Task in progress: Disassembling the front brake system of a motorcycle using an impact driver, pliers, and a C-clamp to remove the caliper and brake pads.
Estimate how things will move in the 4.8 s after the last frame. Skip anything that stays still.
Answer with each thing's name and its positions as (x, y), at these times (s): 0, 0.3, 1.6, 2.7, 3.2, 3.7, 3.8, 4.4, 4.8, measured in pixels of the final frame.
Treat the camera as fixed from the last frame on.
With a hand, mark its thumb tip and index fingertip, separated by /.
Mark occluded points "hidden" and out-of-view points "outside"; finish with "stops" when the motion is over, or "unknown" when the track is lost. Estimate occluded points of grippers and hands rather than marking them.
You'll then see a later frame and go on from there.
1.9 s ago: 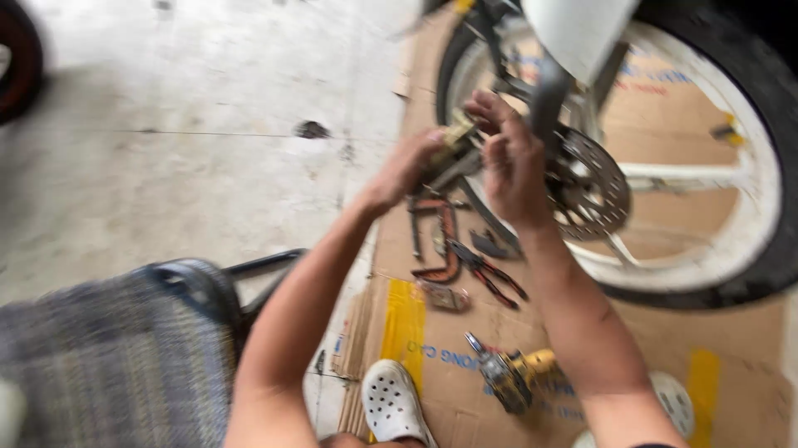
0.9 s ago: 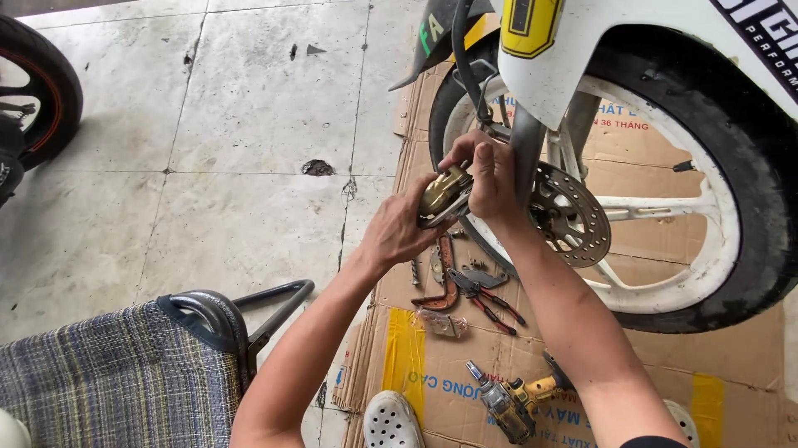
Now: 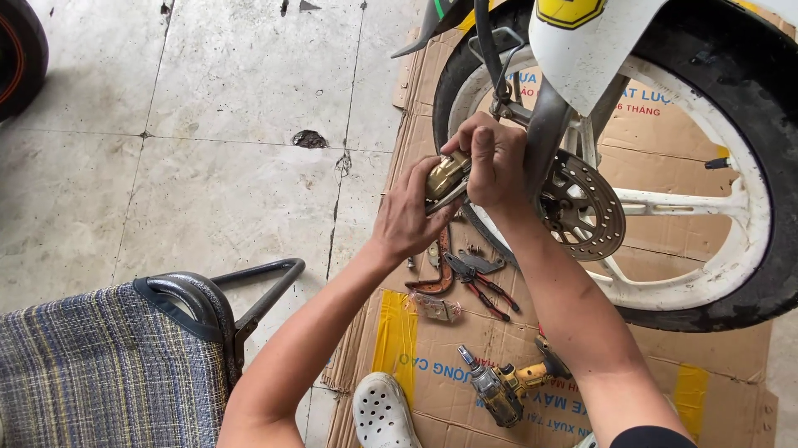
gold brake caliper: (448, 179) (456, 180) (466, 189) (499, 189) (488, 194) (475, 192) stops
orange C-clamp: (440, 268) (440, 268) (434, 282) (561, 258) (556, 257) (524, 238) (523, 237) (518, 244) (533, 238)
left hand: (457, 202)/(441, 157) (462, 212)/(437, 163) (475, 166)/(472, 189) (510, 193)/(494, 202) (494, 208)/(489, 208) (468, 205)/(465, 195) (471, 207)/(466, 197) (465, 195)/(454, 203) (465, 180)/(457, 211)
right hand: (489, 126)/(454, 155) (520, 128)/(485, 151) (410, 261)/(415, 244) (633, 180)/(617, 245) (609, 170)/(599, 227) (577, 170)/(565, 209) (577, 169)/(568, 213) (598, 195)/(587, 201) (626, 160)/(644, 147)

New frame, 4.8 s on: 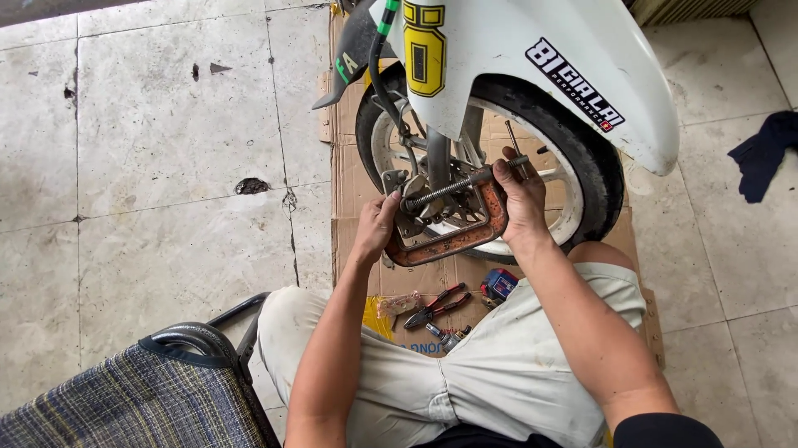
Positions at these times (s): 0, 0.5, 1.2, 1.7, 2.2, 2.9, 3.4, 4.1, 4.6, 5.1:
orange C-clamp: (449, 227) (449, 224) (456, 216) (463, 221) (463, 227) (447, 224) (442, 224) (448, 225) (429, 222) (437, 220)
left hand: (396, 196)/(396, 220) (399, 187)/(406, 202) (389, 179)/(414, 199) (416, 183)/(425, 197) (411, 185)/(412, 200) (397, 187)/(395, 213) (391, 182)/(389, 213) (419, 194)/(404, 198) (418, 188)/(411, 197) (421, 193)/(416, 201)
right hand: (491, 163)/(501, 150) (495, 164)/(504, 154) (508, 146)/(511, 127) (522, 158)/(517, 145) (531, 165)/(528, 154) (522, 167)/(516, 161) (511, 172)/(510, 157) (515, 167)/(511, 154) (491, 180)/(482, 160) (501, 178)/(496, 161)

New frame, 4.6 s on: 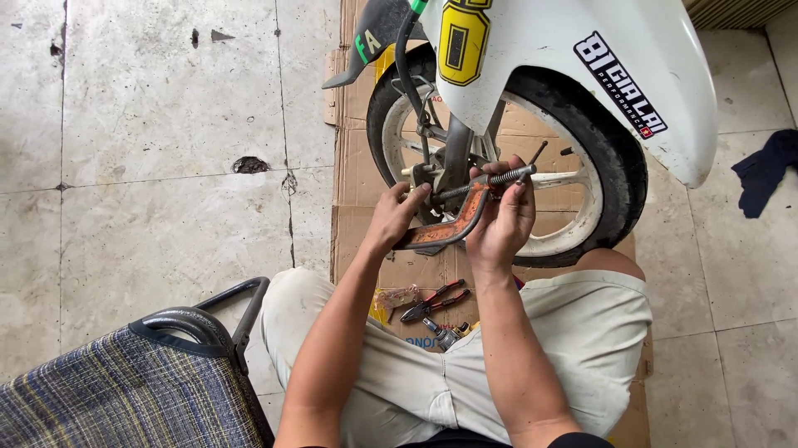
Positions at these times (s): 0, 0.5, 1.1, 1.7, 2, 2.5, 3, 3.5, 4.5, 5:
orange C-clamp: (449, 221) (457, 220) (453, 221) (454, 219) (450, 216) (452, 220) (453, 225) (451, 220) (441, 246) (441, 250)
left hand: (435, 184)/(423, 191) (438, 189)/(430, 197) (432, 188)/(428, 193) (436, 194)/(428, 190) (431, 196)/(422, 191) (429, 194)/(419, 188) (432, 197)/(422, 194) (434, 194)/(426, 191) (415, 220)/(400, 193) (412, 222)/(401, 193)
right hand: (519, 183)/(511, 160) (529, 181)/(526, 162) (503, 181)/(525, 181) (514, 193)/(519, 183) (513, 188)/(511, 176) (515, 195)/(516, 184) (528, 206)/(520, 184) (521, 198)/(513, 186) (521, 248)/(513, 221) (519, 207)/(491, 216)

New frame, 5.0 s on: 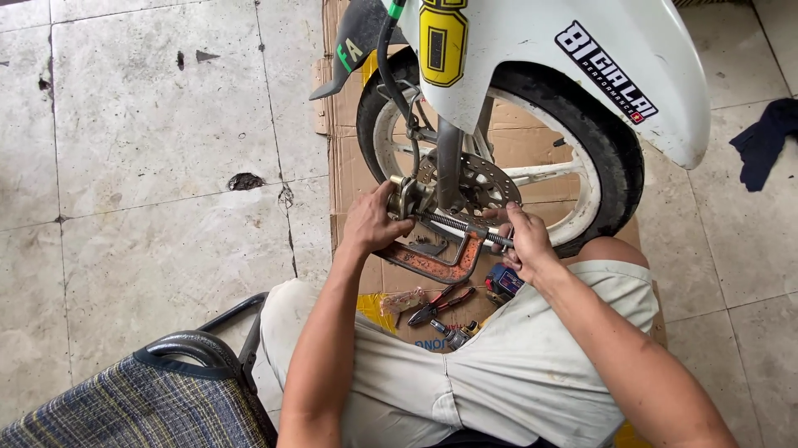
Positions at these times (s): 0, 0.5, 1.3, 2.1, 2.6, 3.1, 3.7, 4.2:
right hand: (513, 204)/(487, 215) (503, 259)/(510, 226) (494, 259)/(521, 243) (508, 230)/(514, 257) (489, 274)/(495, 230) (519, 192)/(489, 214) (497, 268)/(502, 223) (517, 197)/(506, 234)

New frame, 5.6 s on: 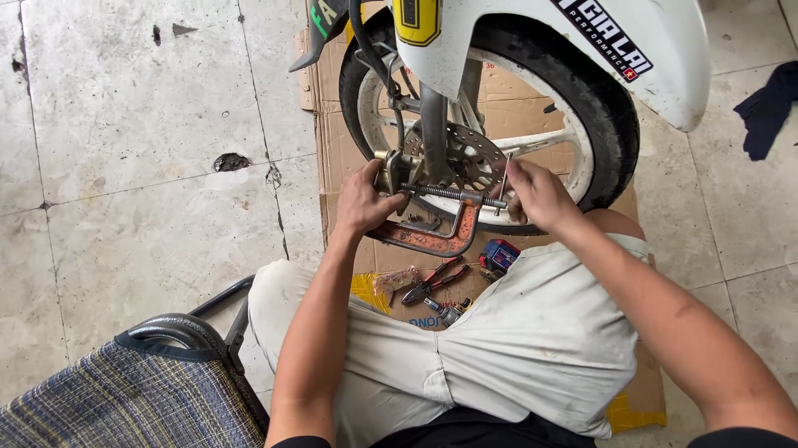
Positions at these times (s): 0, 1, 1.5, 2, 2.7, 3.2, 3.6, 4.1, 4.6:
left hand: (402, 197)/(388, 175) (403, 195)/(388, 176) (405, 197)/(390, 178) (410, 193)/(397, 184) (405, 188)/(400, 156) (404, 187)/(406, 158) stops
right hand: (504, 157)/(493, 181) (502, 181)/(511, 209) (508, 191)/(501, 222) (491, 127)/(492, 127) (520, 283)/(476, 254) (534, 222)/(536, 199) (553, 296)/(494, 252) (558, 283)/(565, 259) (568, 276)/(561, 255)

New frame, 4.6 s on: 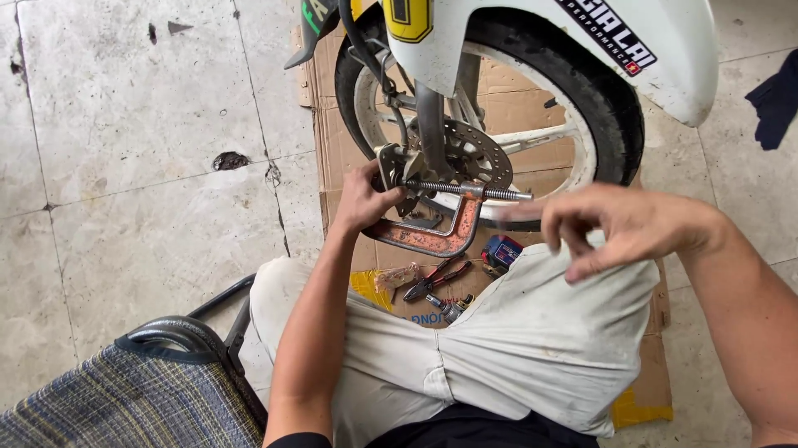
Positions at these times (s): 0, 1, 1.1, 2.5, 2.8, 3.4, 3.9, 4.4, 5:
gold brake caliper: (397, 172) (400, 169) (402, 167) (387, 152) stops
orange C-clamp: (431, 225) (436, 240) (437, 241) (436, 305) stops
brake pads in clear plastic packet: (398, 276) (398, 276) (398, 276) (398, 276) (395, 282) (389, 261) (390, 222) (396, 230) (392, 235)
left hand: (402, 189)/(403, 160) (423, 182)/(403, 182) (421, 180)/(403, 180) (390, 178)/(365, 143) (386, 239)/(384, 227) (388, 264)/(383, 260) (394, 233)/(383, 218) (403, 236)/(399, 224) (400, 231)/(401, 219)
right hand: (568, 280)/(560, 258) (455, 247)/(460, 215) (455, 241)/(456, 212) (420, 299)/(414, 302) (415, 282)/(418, 274) (403, 269)/(401, 252) (403, 219)/(406, 213) (409, 212)/(408, 207) (409, 223)/(411, 221)

